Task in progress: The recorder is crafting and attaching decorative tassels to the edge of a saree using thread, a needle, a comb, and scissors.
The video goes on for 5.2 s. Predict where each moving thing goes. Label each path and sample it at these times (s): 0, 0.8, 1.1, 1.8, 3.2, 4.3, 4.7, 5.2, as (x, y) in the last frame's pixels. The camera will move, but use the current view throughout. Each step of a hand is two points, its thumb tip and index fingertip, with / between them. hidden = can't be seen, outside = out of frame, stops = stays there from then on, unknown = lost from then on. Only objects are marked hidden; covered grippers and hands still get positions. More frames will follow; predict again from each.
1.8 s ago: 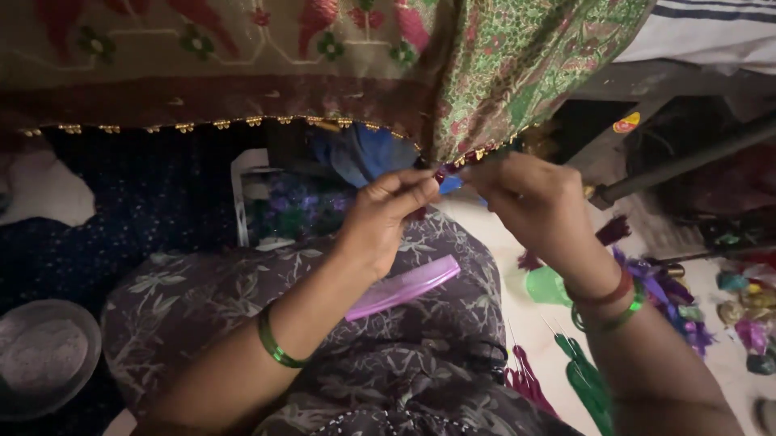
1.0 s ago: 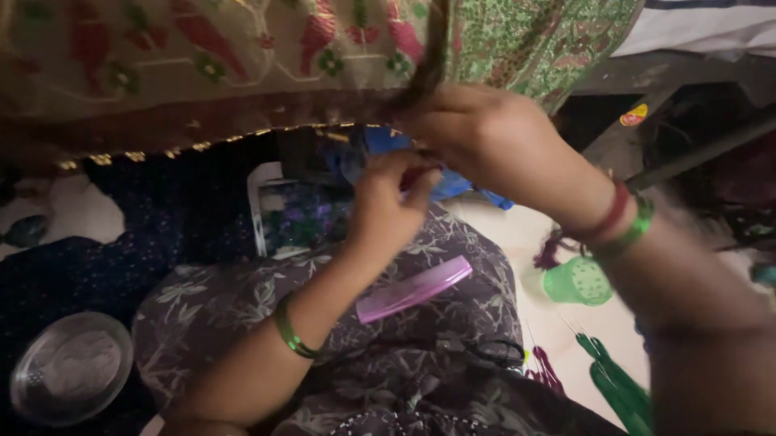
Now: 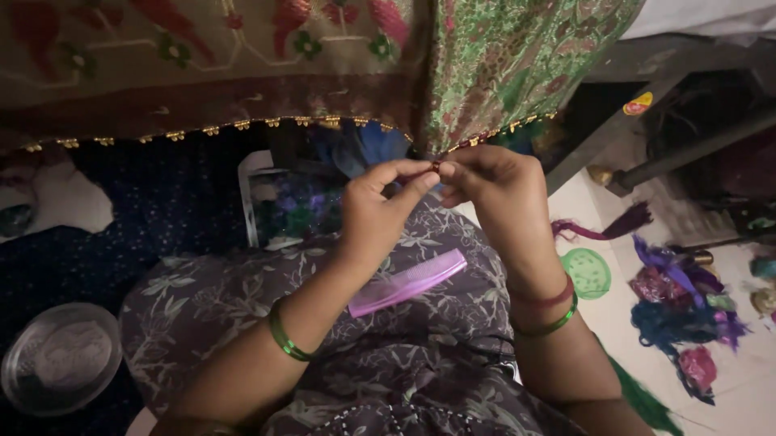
green and gold patterned saree: (388, 61) (386, 58) (379, 49) (388, 53) (396, 66) (389, 70) (398, 75) (395, 71)
short maroon thread tuft with needle: (421, 192) (429, 187) (427, 172) hidden (447, 200) hidden hidden (426, 197)
thin gold thread: hidden (427, 167) hidden hidden (442, 174) (440, 180) (447, 180) (457, 179)
left hand: (433, 177)/(428, 165) (413, 172)/(407, 165) (423, 181)/(417, 171) (433, 181)/(432, 177) (436, 201)/(435, 185) (431, 165)/(431, 166) (445, 187)/(439, 181) (444, 189)/(432, 180)
right hand: (447, 168)/(446, 164) (449, 170)/(448, 169) (441, 165)/(444, 163) (461, 162)/(455, 148) (460, 197)/(463, 193) (461, 198)/(451, 184) (474, 169)/(480, 155) (457, 188)/(453, 174)

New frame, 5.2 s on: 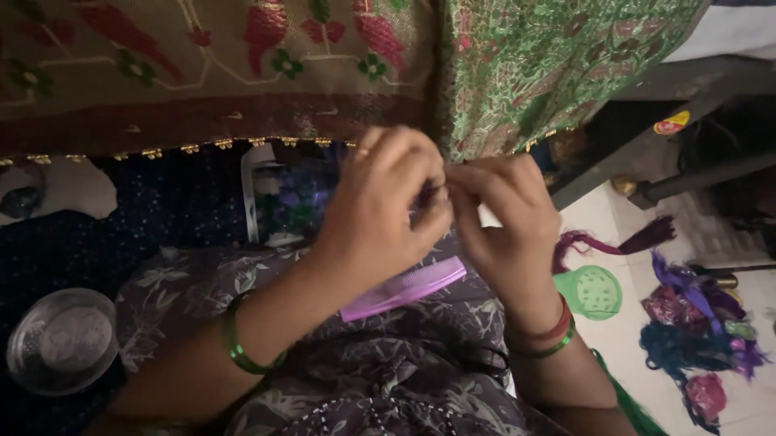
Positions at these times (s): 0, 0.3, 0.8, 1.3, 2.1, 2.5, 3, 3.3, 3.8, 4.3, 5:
green and gold patterned saree: hidden hidden (431, 90) (384, 82) (343, 134) (316, 100) (342, 69) (342, 78) (335, 75) (321, 80) (320, 79)
black-handled scissors: (475, 361) hidden hidden hidden (497, 303) (482, 232) (519, 235) (517, 238) (521, 235) (536, 217) (498, 181)
short maroon thread tuft with needle: (426, 196) (422, 229) (440, 205) (428, 175) hidden hidden (415, 119) (421, 132) (404, 153) (402, 161) (407, 171)
thin gold thread: (458, 180) (464, 180) (445, 180) (423, 163) (398, 127) (397, 129) hidden hidden hidden hidden hidden
left hand: (443, 189)/(431, 179) (456, 204)/(452, 199) (415, 164)/(413, 163) (412, 184)/(403, 182) (383, 128)/(376, 137) (384, 130)/(378, 136) (411, 124)/(419, 124) (411, 130)/(419, 131) (417, 120)/(419, 125) (414, 140)/(423, 147) (407, 152)/(416, 156)
right hand: (457, 190)/(454, 175) (462, 219)/(467, 198) (468, 181)/(483, 188) (441, 298)/(439, 279) (507, 359)/(501, 333) (500, 279)/(507, 277) (525, 302)/(536, 288) (520, 302)/(523, 285) (524, 301)/(539, 289) (549, 285)/(569, 261) (528, 243)/(536, 201)

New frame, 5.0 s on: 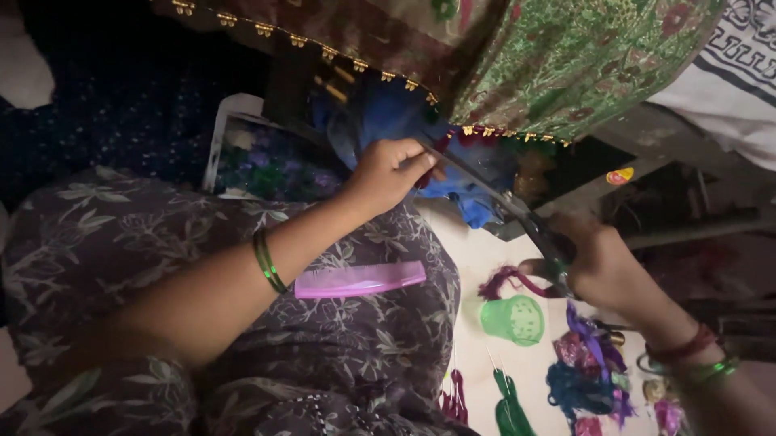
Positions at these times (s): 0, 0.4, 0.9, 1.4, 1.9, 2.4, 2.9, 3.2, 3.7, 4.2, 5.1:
green and gold patterned saree: (467, 55) (459, 47) (461, 63) (461, 63) (476, 50) (456, 50) (443, 55) (486, 64) (444, 48) (431, 56) (409, 56)
black-handled scissors: (515, 208) (496, 197) (412, 323) (409, 328) (405, 332) (401, 337) stops
short maroon thread tuft with needle: (426, 177) (425, 179) (356, 186) (333, 184) hidden hidden hidden (510, 225) (568, 204) (554, 206) (550, 212)
left hand: (435, 158)/(441, 165) (433, 161)/(438, 169) (359, 168)/(367, 173) (325, 162)/(339, 165) (357, 108)/(368, 74) (427, 147)/(435, 128) (408, 152)/(410, 169) (426, 115)/(439, 167) (436, 131)/(454, 135) (457, 186)/(456, 137) (448, 172)/(448, 172)
right hand: (528, 271)/(541, 235) (515, 246)/(522, 206) (436, 366)/(439, 340) (346, 217)/(347, 199) (494, 233)/(490, 227) (502, 277)/(508, 268) (509, 282)/(513, 272) (578, 237)/(571, 233) (637, 183)/(636, 180) (621, 172)/(611, 174) (623, 182)/(616, 185)

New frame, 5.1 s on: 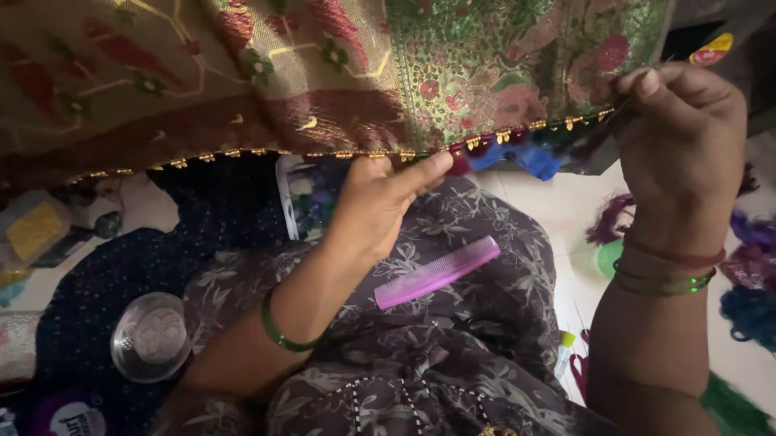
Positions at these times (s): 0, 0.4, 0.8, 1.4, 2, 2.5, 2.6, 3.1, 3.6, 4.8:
short maroon thread tuft with needle: (592, 143) (594, 147) (596, 138) (532, 198) (486, 240) (447, 233) (447, 233) (447, 233) (447, 233) (328, 262)
left hand: (435, 160)/(441, 158) (401, 142)/(408, 160) (402, 113)/(413, 122) (454, 147)/(464, 149) (486, 232)/(486, 227) (438, 246)/(436, 226) (425, 242)/(424, 225) (414, 238)/(412, 225) (508, 276)/(517, 264) unknown
right hand: (651, 80)/(643, 88) (655, 81)/(645, 81) (645, 89)/(634, 90) (586, 214)/(591, 206) (513, 194)/(520, 193) (551, 250)/(561, 244) (600, 269)/(609, 267) (613, 306)/(617, 302) (518, 270)/(514, 256) (353, 260)/(359, 252)

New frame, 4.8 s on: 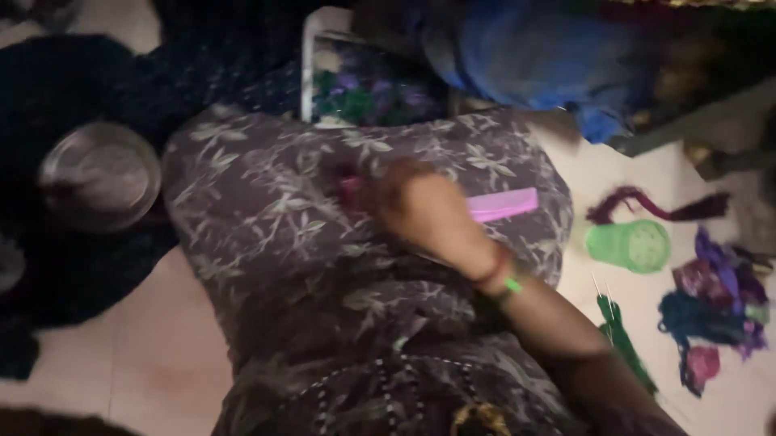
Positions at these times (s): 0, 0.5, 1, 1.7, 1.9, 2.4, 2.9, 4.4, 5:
pink plastic comb: (483, 208) (515, 193) (631, 225) (577, 224) (550, 203) (629, 205) (600, 203) (608, 215) (576, 218)
short maroon thread tuft with needle: (353, 191) (352, 217) stops
long magenta thread bundle: hidden hidden hidden (522, 234) (502, 230) (516, 220) (508, 230) (501, 224) (490, 219)
right hand: (390, 201)/(398, 194) (569, 231)/(569, 223) (648, 250)/(649, 248) (581, 261)/(595, 257) (572, 255)/(583, 251) (604, 241)/(601, 243) (589, 251)/(592, 246) (589, 259)/(593, 256) (579, 268)/(581, 263)

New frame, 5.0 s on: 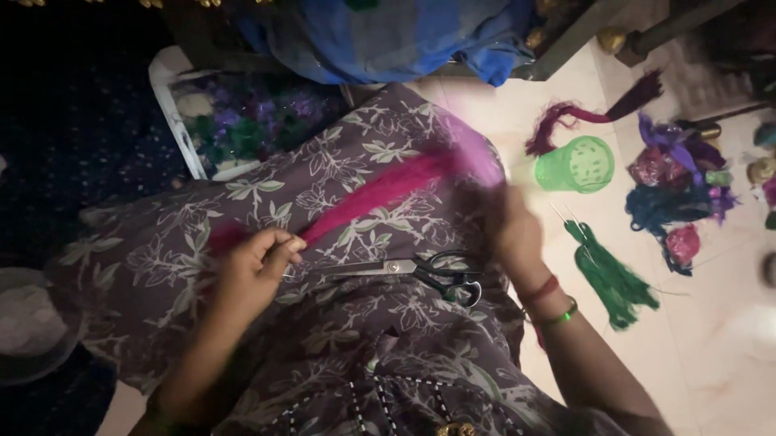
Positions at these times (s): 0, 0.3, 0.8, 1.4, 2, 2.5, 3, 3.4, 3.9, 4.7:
pink plastic comb: (473, 151) (495, 150) (535, 147) (337, 314) stops
long magenta thread bundle: (382, 191) (385, 193) (368, 193) (366, 115) (381, 125) (436, 165) (450, 204) (429, 188) (491, 19) (396, 156)
left hand: (293, 245)/(298, 244) (296, 245)/(299, 246) (259, 227)/(264, 222) (418, 23)/(416, 4) (398, 54)/(413, 30) (375, 146)/(389, 136) (383, 213)/(393, 209) (365, 177)/(380, 178) (422, 151)/(421, 159) (436, 88)/(446, 45)
right hand: (490, 203)/(492, 197) (502, 201)/(500, 199) (541, 191)/(539, 192) (468, 3)/outside outside (443, 100)/(437, 87) (457, 166)/(466, 165) (471, 154)/(468, 148) outside (439, 65)/(434, 12)

